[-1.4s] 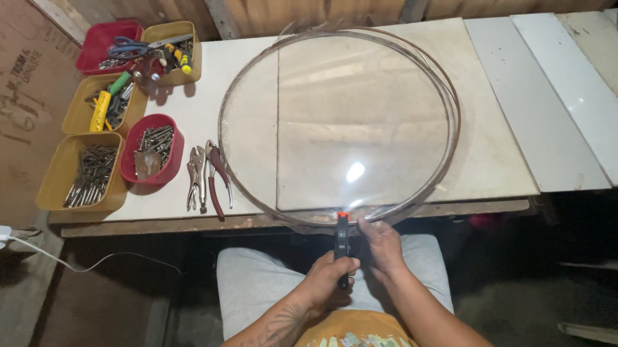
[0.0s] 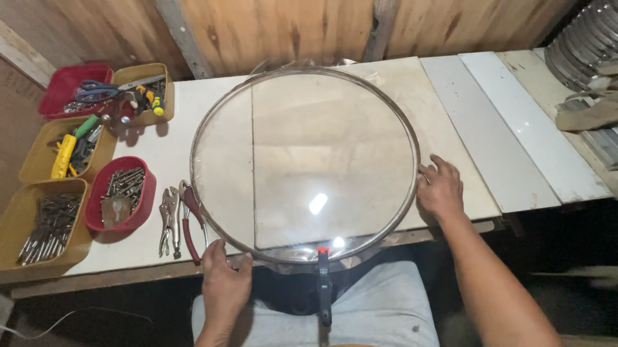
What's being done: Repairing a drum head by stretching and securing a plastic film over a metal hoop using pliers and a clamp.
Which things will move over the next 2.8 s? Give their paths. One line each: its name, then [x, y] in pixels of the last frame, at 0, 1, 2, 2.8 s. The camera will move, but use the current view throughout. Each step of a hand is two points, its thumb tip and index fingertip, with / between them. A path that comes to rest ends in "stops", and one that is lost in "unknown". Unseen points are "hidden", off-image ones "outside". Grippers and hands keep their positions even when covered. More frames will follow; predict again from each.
left hand: [247, 255]/[222, 242] [241, 252]/[219, 242] [230, 261]/[219, 246] [228, 263]/[218, 247]
right hand: [422, 177]/[419, 167] [415, 173]/[416, 167] [465, 188]/[455, 184] [447, 190]/[446, 187]

